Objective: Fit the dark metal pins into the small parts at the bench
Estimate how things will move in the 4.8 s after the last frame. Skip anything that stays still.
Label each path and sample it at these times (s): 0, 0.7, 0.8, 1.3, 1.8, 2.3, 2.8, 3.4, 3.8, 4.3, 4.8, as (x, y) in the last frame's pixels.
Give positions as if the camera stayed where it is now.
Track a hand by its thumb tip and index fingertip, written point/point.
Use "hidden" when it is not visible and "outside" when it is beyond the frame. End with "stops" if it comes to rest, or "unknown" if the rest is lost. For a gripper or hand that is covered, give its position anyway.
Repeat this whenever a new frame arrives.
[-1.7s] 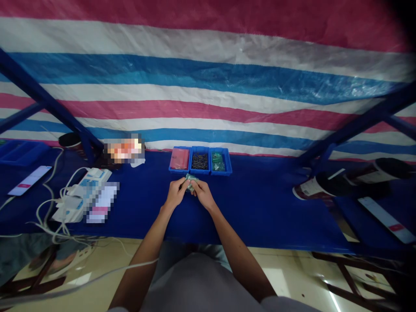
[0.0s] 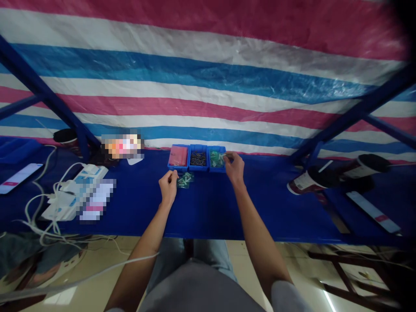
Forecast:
left hand: (176, 171)/(177, 180) (185, 177)/(182, 177) (186, 178)/(183, 178) (186, 178)/(183, 177) (182, 174)/(179, 181) (184, 176)/(182, 184) (189, 180)/(185, 188) (186, 179)/(184, 187) (187, 179)/(185, 188) (187, 179)/(186, 188) (184, 177)/(184, 187)
right hand: (226, 157)/(225, 155) (192, 177)/(199, 182) (189, 177)/(196, 180) (190, 179)/(194, 180) (189, 182)/(188, 177) (190, 179)/(195, 174) (193, 175)/(197, 181) (188, 181)/(190, 185) (191, 178)/(193, 186) (188, 179)/(191, 189) (190, 179)/(190, 180)

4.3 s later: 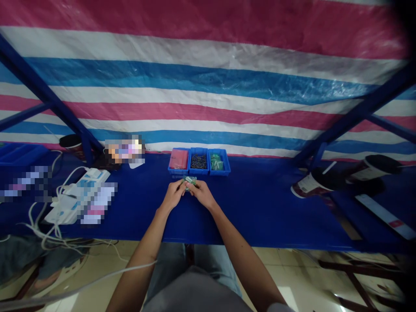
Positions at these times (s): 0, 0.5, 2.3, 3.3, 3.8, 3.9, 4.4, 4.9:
left hand: (187, 182)/(185, 191) (184, 180)/(183, 191) (181, 177)/(184, 187) (178, 175)/(180, 181) (185, 179)/(184, 186) (185, 180)/(183, 188) (186, 181)/(184, 190) (187, 181)/(183, 192)
right hand: (187, 183)/(191, 192) (189, 182)/(190, 183) unknown

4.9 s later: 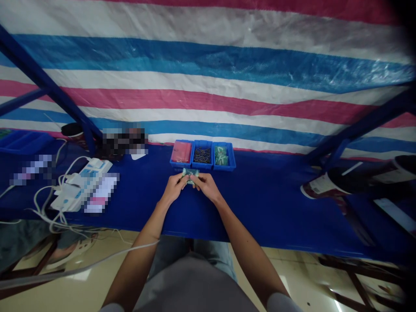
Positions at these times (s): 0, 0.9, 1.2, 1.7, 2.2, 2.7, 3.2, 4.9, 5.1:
small green circuit board: (190, 175) (190, 175) (191, 176) (193, 175) (192, 175) (226, 145) hidden hidden hidden
left hand: (188, 176)/(185, 186) (189, 176)/(186, 186) (189, 177)/(186, 186) (189, 177)/(187, 185) (191, 178)/(188, 187) (190, 177)/(188, 187) (191, 177)/(188, 187) (187, 164)/(171, 152) (187, 164)/(170, 152)
right hand: (191, 176)/(194, 187) (192, 174)/(195, 181) (193, 174)/(198, 182) (193, 175)/(198, 181) (196, 172)/(197, 180) (230, 143)/(231, 142) (226, 146)/(227, 144) (177, 159)/(178, 150) (176, 160)/(180, 149)

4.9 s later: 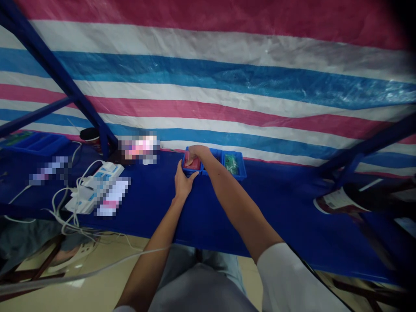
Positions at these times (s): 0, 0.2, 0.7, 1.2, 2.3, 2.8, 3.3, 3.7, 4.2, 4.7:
stack of pink plastic bags: (192, 161) (192, 162) (194, 156) (206, 198) (210, 202) stops
pink plastic bag: hidden hidden hidden hidden (205, 193) (207, 186) (207, 182) (207, 183) (206, 185) (203, 185)
left hand: (197, 172)/(182, 159) (197, 172)/(181, 159) (198, 172)/(181, 158) (179, 177)/(172, 166) (200, 185)/(197, 190) (196, 187)/(199, 188) (199, 188)/(196, 195) (198, 188)/(195, 195) (200, 190)/(197, 198) (196, 187)/(197, 188)
right hand: (187, 166)/(188, 157) (187, 167)/(190, 156) (188, 158)/(190, 146) (200, 198)/(200, 189) (207, 188)/(209, 187) (212, 182)/(213, 184) (205, 187)/(205, 190) (204, 188)/(205, 190) (203, 190)/(204, 193) (204, 189)/(202, 190)

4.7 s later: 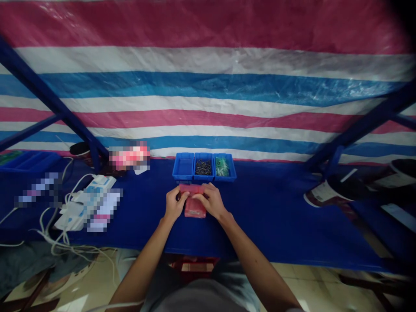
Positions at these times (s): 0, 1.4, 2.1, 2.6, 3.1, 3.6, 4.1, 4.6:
pink plastic bag: (192, 190) (189, 187) (184, 166) stops
left hand: (187, 193)/(188, 194) (188, 193)/(187, 198) (182, 167)/(179, 170) (180, 168)/(180, 167) (189, 181)/(189, 182) (188, 189)/(189, 188) (187, 191)/(188, 189) (191, 193)/(190, 197)
right hand: (195, 194)/(193, 195) (195, 192)/(200, 200) (209, 182)/(207, 192) (208, 182)/(207, 193) (205, 184)/(210, 193) (202, 186)/(203, 189) (201, 189)/(201, 190) (200, 190)/(199, 189)

